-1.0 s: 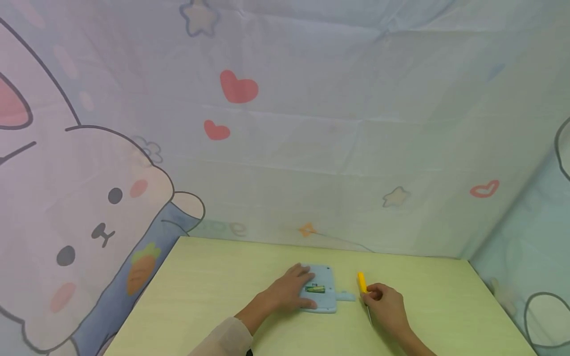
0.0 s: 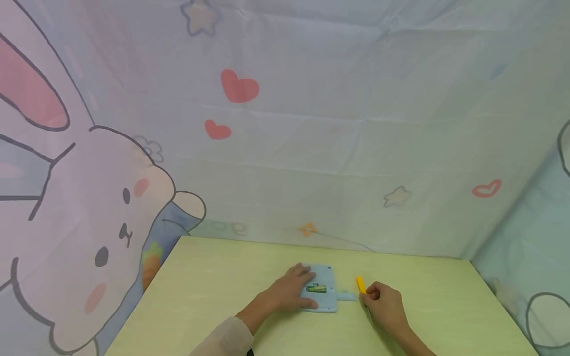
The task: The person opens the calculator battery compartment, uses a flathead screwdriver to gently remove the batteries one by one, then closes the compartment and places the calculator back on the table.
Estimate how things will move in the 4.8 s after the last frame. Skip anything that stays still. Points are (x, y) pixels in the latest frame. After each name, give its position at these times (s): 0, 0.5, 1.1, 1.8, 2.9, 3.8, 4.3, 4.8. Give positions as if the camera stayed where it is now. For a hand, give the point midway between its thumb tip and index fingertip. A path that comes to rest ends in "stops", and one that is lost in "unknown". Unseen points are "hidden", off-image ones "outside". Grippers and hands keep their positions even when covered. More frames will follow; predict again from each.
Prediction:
right hand: (357, 288) (356, 288) (359, 288) (357, 285) (343, 280) (329, 282) (326, 282) (322, 280)

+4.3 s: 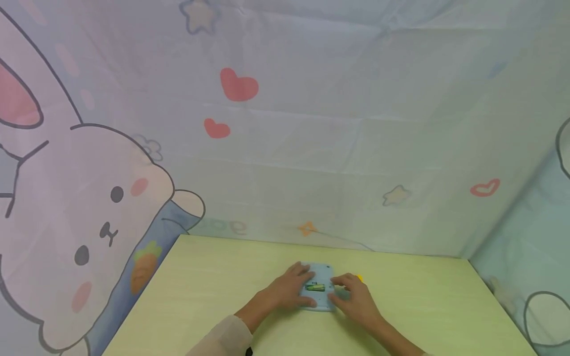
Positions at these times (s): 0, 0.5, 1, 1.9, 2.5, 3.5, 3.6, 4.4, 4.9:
green battery: (315, 288) (315, 288) (315, 288) (316, 288) (318, 288) (329, 284) (330, 284) (337, 290) (341, 287)
right hand: (325, 281) (321, 279) (320, 279) (318, 281) (318, 280) (326, 272) (326, 272) (331, 272) (335, 273)

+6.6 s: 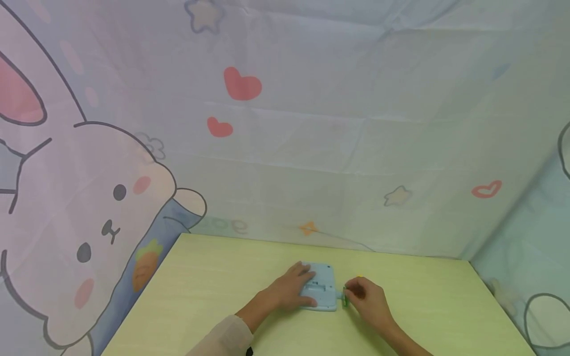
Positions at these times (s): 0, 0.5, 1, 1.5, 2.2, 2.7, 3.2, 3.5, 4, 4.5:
green battery: (345, 298) (345, 301) (345, 304) (347, 306) stops
right hand: (339, 282) (339, 285) (338, 288) (339, 288) (338, 291) (339, 292) stops

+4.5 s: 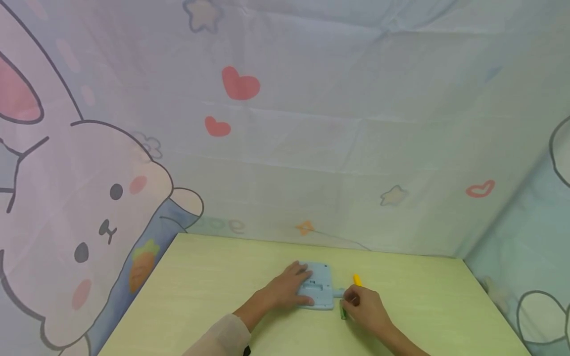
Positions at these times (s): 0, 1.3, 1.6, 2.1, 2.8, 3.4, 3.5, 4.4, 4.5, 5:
right hand: (337, 294) (337, 288) (337, 287) (338, 286) (340, 280) stops

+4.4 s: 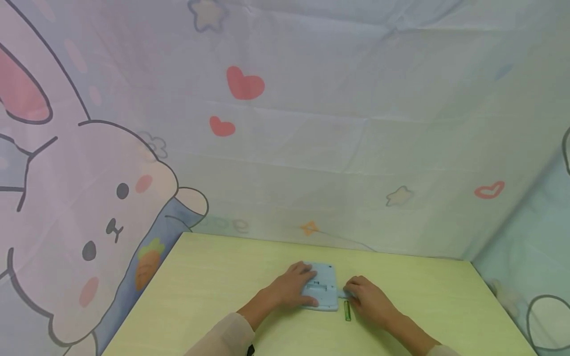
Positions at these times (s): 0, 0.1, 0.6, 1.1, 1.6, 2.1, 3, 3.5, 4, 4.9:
light blue battery cover: (345, 294) (345, 294) (344, 293) (346, 290) (345, 286) (343, 285) (341, 287) (340, 287) (337, 289) (332, 289)
right hand: (341, 287) (341, 287) (341, 285) (343, 284) (343, 280) (338, 279) (336, 282) (335, 282) (333, 282) (329, 282)

